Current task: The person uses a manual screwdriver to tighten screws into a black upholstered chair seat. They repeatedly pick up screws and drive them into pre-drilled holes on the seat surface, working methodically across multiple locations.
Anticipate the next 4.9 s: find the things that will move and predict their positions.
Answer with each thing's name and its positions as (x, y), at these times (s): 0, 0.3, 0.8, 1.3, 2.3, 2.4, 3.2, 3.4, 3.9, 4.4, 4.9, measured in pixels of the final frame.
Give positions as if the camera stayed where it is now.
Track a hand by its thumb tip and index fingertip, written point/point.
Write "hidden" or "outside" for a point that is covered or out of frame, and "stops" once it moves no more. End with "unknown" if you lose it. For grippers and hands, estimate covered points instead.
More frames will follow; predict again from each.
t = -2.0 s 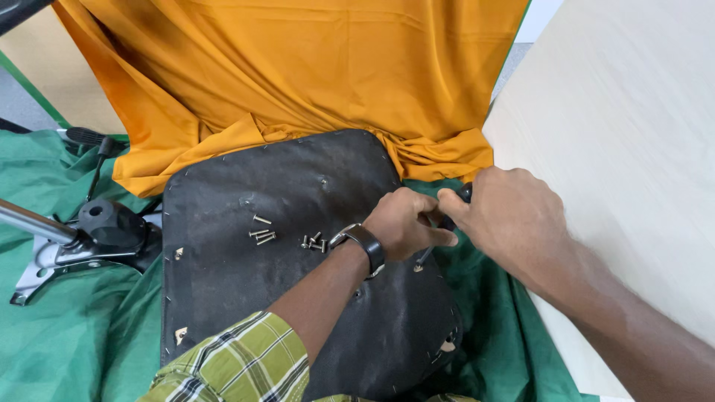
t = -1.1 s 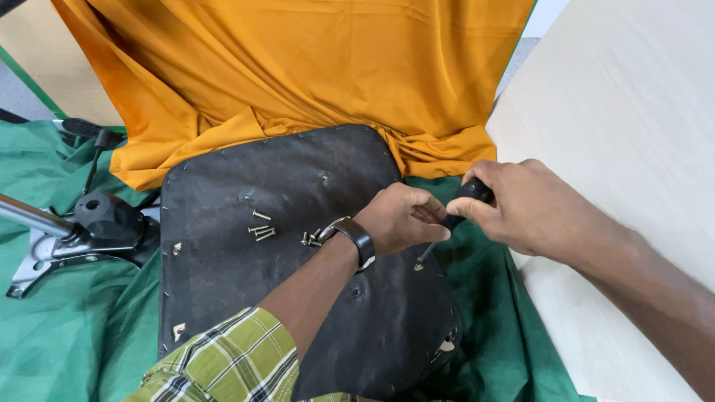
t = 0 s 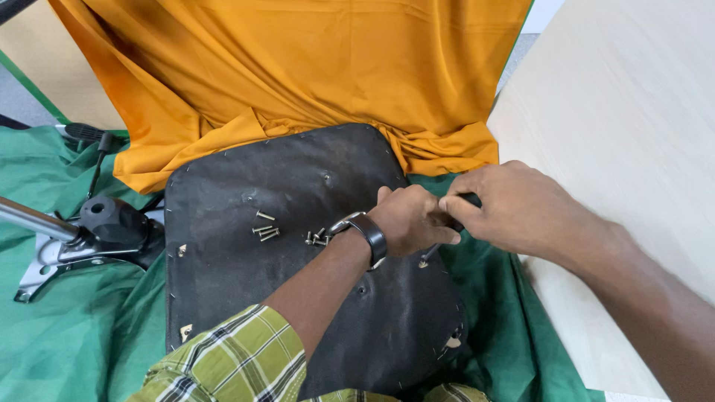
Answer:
black-handled screwdriver: (454, 223) (448, 221) (451, 218) (453, 207) (462, 223) (458, 219) (453, 223) (456, 231) (471, 211) (451, 219) (440, 215)
left hand: (455, 241)/(445, 235) (439, 235)/(446, 222) (461, 244)/(449, 228) (451, 241)/(455, 232) (464, 245)/(449, 225) (450, 245)/(448, 222) (451, 247)/(466, 227) (447, 256)/(463, 229) (470, 245)/(449, 227) (448, 240)/(447, 228) (445, 236)/(441, 224)
right hand: (451, 208)/(463, 214) (453, 222)/(450, 199) (449, 218)/(459, 189) (444, 214)/(481, 196) (458, 213)/(467, 189) (480, 225)/(472, 211) (455, 229)/(475, 197) (456, 222)/(505, 215) (448, 214)/(505, 222) (462, 225)/(455, 205) (435, 212)/(445, 180)

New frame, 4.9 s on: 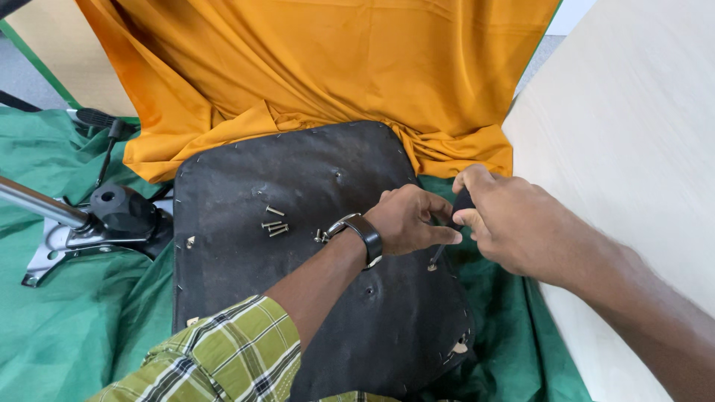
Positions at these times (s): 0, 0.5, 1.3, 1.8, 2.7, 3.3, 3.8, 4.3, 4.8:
black-handled screwdriver: (455, 220) (456, 221) (467, 224) (469, 219) (490, 244) (471, 218) (470, 211) (480, 222) (473, 230)
left hand: (458, 241)/(453, 228) (454, 234)/(463, 225) (467, 245)/(463, 222) (464, 250)/(469, 241) (430, 266)/(436, 249) (423, 265)/(423, 266) (429, 265)/(428, 256) stops
right hand: (451, 218)/(462, 184) (454, 203)/(501, 198) (483, 228)/(483, 201) (455, 229)/(482, 220) (504, 228)/(533, 243) (453, 219)/(485, 195) (450, 214)/(485, 206) (454, 220)/(484, 214) (475, 216)/(501, 201)

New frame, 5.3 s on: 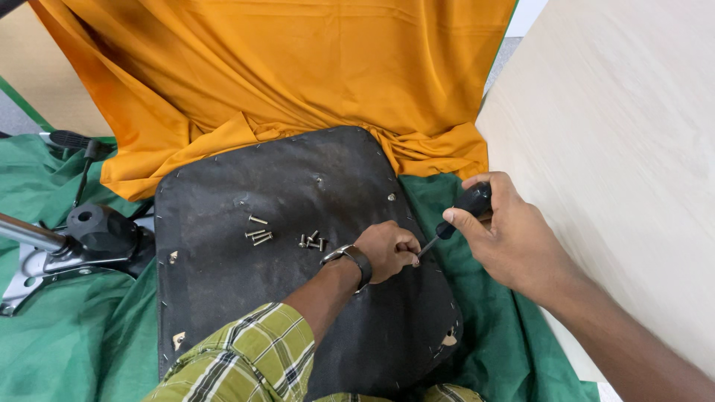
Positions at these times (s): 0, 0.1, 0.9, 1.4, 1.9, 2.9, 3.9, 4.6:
black-handled screwdriver: (450, 226) (451, 229) (447, 226) (446, 224) (445, 224) (447, 216) (437, 229) (431, 219)
right hand: (446, 212)/(476, 193) (445, 213)/(475, 192) (440, 212)/(470, 192) (439, 214)/(466, 195) (435, 209)/(464, 193) (437, 215)/(454, 195) (431, 194)/(473, 214) (426, 213)/(430, 199)

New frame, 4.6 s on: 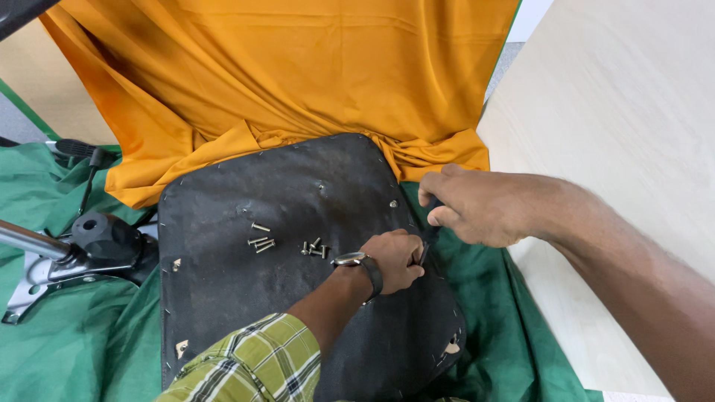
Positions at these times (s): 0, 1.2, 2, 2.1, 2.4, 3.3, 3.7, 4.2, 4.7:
black-handled screwdriver: (432, 226) (439, 221) (435, 225) (435, 223) (443, 219) (454, 221) (442, 216) (439, 222) (447, 221)
left hand: (420, 273)/(414, 263) (452, 243)/(424, 227) (423, 223)/(427, 212) (430, 224)/(439, 207) (441, 236)/(453, 222) (459, 238)/(446, 221) (454, 239)/(425, 226) (434, 243)/(435, 230) (454, 245)/(434, 225)
right hand: (427, 219)/(431, 205) (433, 194)/(471, 204) (423, 197)/(438, 189) (428, 200)/(428, 177) (453, 211)/(451, 194) (447, 183)/(483, 216) (439, 197)/(443, 191) (451, 230)/(439, 233) (433, 198)/(457, 196)

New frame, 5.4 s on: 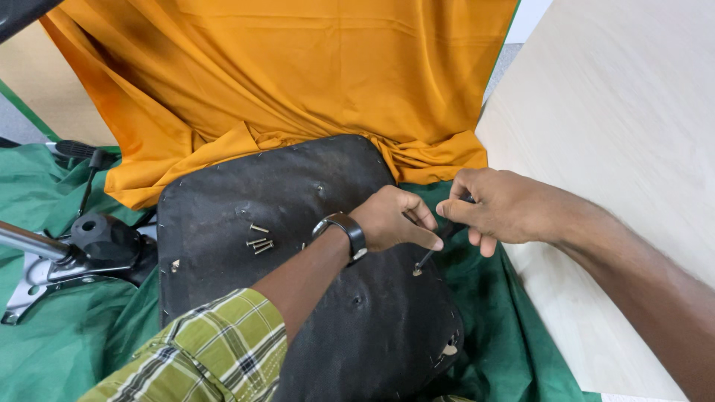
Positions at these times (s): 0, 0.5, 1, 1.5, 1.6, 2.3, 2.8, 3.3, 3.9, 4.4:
black-handled screwdriver: (447, 231) (443, 230) (446, 227) (443, 231) (444, 231) (430, 220) (436, 202) (436, 219) (454, 216) (443, 217)
left hand: (438, 248)/(432, 229) (431, 252)/(442, 239) (439, 256)/(440, 233) (457, 248)/(431, 229) (452, 257)/(423, 237) (426, 254)/(434, 240) (437, 243)/(427, 226) (443, 236)/(436, 223) (453, 245)/(446, 234) (453, 243)/(431, 223)
right hand: (433, 206)/(459, 215) (445, 245)/(443, 218) (453, 243)/(467, 220) (438, 196)/(474, 215) (439, 199)/(469, 217) (419, 235)/(423, 219) (414, 210)/(452, 190) (432, 197)/(455, 195) (453, 227)/(451, 202) (429, 181)/(475, 217)

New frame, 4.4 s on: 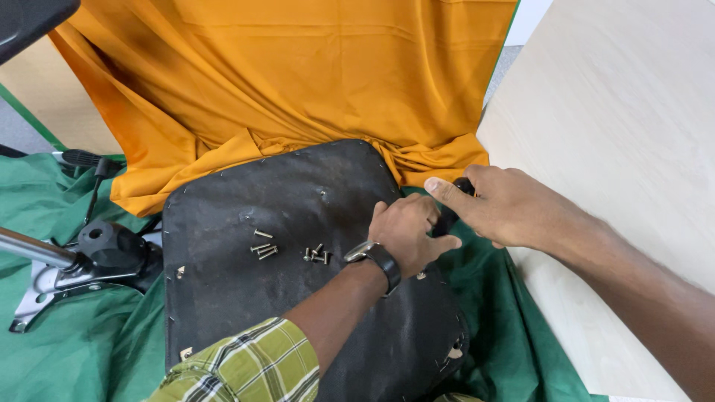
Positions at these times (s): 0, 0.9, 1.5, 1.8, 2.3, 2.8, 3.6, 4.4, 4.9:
black-handled screwdriver: (446, 220) (452, 233) (454, 234) (454, 231) (447, 217) (447, 225) (441, 220) (446, 207) (446, 225)
left hand: (456, 246)/(434, 226) (439, 246)/(448, 226) (449, 249)/(457, 240) (446, 251)/(446, 241) (448, 249)/(433, 233) (459, 250)/(431, 232) (443, 244)/(429, 233) (445, 233)/(427, 234) (442, 240)/(427, 215)
right hand: (431, 185)/(478, 220) (447, 214)/(466, 215) (448, 228)/(465, 217) (449, 231)/(457, 209) (439, 229)/(458, 199) (434, 187)/(476, 209) (438, 216)/(440, 192) (434, 219)/(452, 176) (439, 201)/(458, 194)

